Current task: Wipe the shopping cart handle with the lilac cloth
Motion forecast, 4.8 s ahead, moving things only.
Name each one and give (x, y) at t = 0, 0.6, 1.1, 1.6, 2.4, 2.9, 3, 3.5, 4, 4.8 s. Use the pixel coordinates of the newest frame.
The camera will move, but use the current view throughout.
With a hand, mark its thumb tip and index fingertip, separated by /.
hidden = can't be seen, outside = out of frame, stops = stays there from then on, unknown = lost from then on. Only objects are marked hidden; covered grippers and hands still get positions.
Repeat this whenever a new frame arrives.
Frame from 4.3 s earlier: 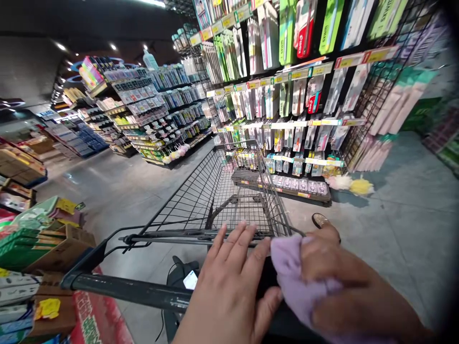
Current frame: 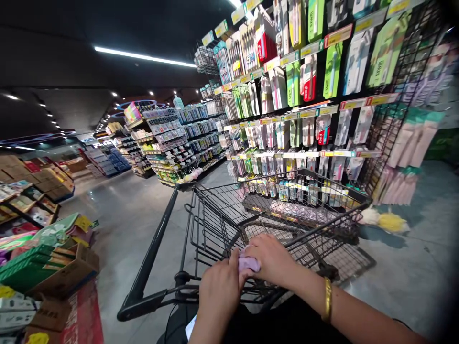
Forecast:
black wire shopping cart: (255, 229) (260, 221) (264, 221) (265, 220) (264, 218) (260, 215) (260, 216) (248, 213) (252, 212) (253, 217)
lilac cloth: (248, 263) (243, 249) (259, 244) (264, 241) (290, 229) (296, 228) (292, 227) (287, 223) (285, 225) (276, 229)
left hand: (243, 267)/(236, 248) (239, 238)/(233, 246) (255, 228)/(249, 238) (257, 229)/(249, 241) (249, 222)/(242, 234) (236, 219)/(231, 233) (241, 219)/(235, 232) (266, 217)/(258, 240) (262, 220)/(257, 241) (268, 229)/(263, 245)
right hand: (240, 272)/(243, 257) (247, 254)/(245, 242) (264, 254)/(259, 238) (275, 244)/(269, 237) (298, 232)/(291, 224) (300, 228)/(295, 222) (303, 227)/(297, 221) (292, 222)/(290, 220) (290, 230)/(284, 220) (283, 235)/(272, 223)

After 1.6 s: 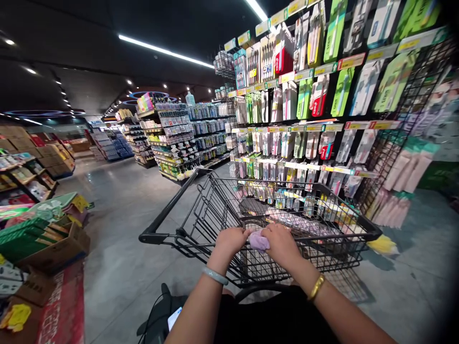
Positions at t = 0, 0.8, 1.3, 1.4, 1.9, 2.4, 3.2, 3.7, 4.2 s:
black wire shopping cart: (262, 222) (261, 220) (257, 216) (257, 217) (247, 213) (250, 213) (251, 217) (247, 217) (246, 219)
lilac cloth: (258, 241) (284, 234) (290, 233) (286, 232) (282, 227) (280, 229) (270, 231) (291, 232) (302, 232)
left hand: (253, 228)/(244, 240) (246, 221)/(238, 232) (234, 217)/(228, 230) (239, 218)/(231, 230) (263, 218)/(252, 239) (258, 222)/(252, 240) (263, 230)/(257, 245) stops
right hand: (268, 245)/(263, 237) (291, 237)/(285, 229) (294, 234)/(289, 228) (296, 233)/(291, 227) (287, 227)/(285, 225) (284, 234)/(280, 224) (277, 238)/(268, 225) (306, 240)/(293, 226) (310, 240)/(295, 228)

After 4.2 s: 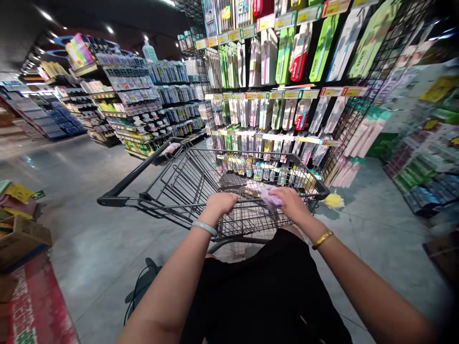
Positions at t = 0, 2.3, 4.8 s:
lilac cloth: (271, 198) (248, 192) (256, 197)
left hand: (235, 198)/(230, 213) (232, 166)/(230, 160) unknown
right hand: (277, 203)/(265, 195) (259, 193)/(249, 188) (242, 188)/(250, 190)

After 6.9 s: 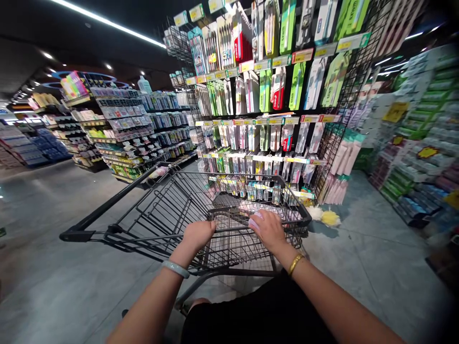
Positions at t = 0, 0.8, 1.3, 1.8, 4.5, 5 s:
lilac cloth: (255, 221) (246, 224) (250, 227) (269, 227) (277, 252) (275, 249)
left hand: (212, 225)/(209, 234) (241, 216)/(233, 229) (238, 220)/(232, 229) (241, 222)/(233, 233) (278, 245)/(267, 243) (268, 249)/(253, 261)
right hand: (251, 225)/(251, 217) (247, 224)/(249, 221) (251, 224)/(254, 224) (267, 227)/(268, 223) (274, 238)/(274, 235) unknown

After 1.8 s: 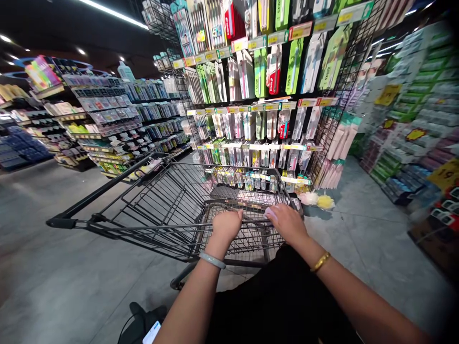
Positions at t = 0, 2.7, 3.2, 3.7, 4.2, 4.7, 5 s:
black wire shopping cart: (190, 212) (200, 207) (198, 207) (196, 206) (193, 210) (195, 206) (193, 201)
lilac cloth: (270, 214) (279, 237) (278, 234) (276, 232) (269, 229) (258, 237) (250, 235)
left hand: (242, 211)/(234, 222) (281, 231)/(269, 229) (271, 235)/(256, 247) (270, 252)/(259, 243) (255, 254)/(245, 252) (252, 238)/(243, 224) (250, 236)/(240, 228)
right hand: (268, 214)/(269, 210) (275, 224)/(275, 221) unknown

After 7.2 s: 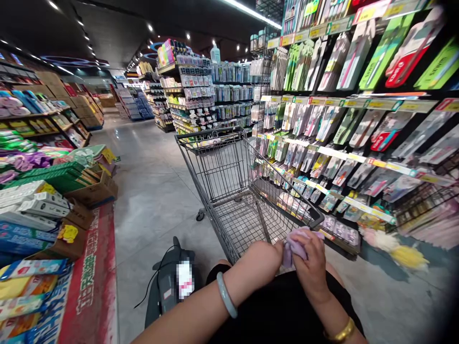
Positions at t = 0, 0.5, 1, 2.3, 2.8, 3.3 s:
black wire shopping cart: (240, 196) (246, 199) (250, 200) (265, 216) (266, 218) (262, 212)
lilac cloth: (295, 247) (299, 246) (303, 248) (313, 281) (294, 273) (293, 276)
left hand: (273, 260)/(280, 250) (280, 259)/(276, 259) (274, 265)/(269, 264) (262, 280)/(249, 275) (285, 285)/(264, 276) (284, 286)/(260, 277)
right hand: (296, 246)/(294, 236) (292, 228)/(292, 231) (299, 231)/(298, 235) (306, 261)/(299, 261) (284, 270)/(276, 270) (281, 278)/(272, 271)

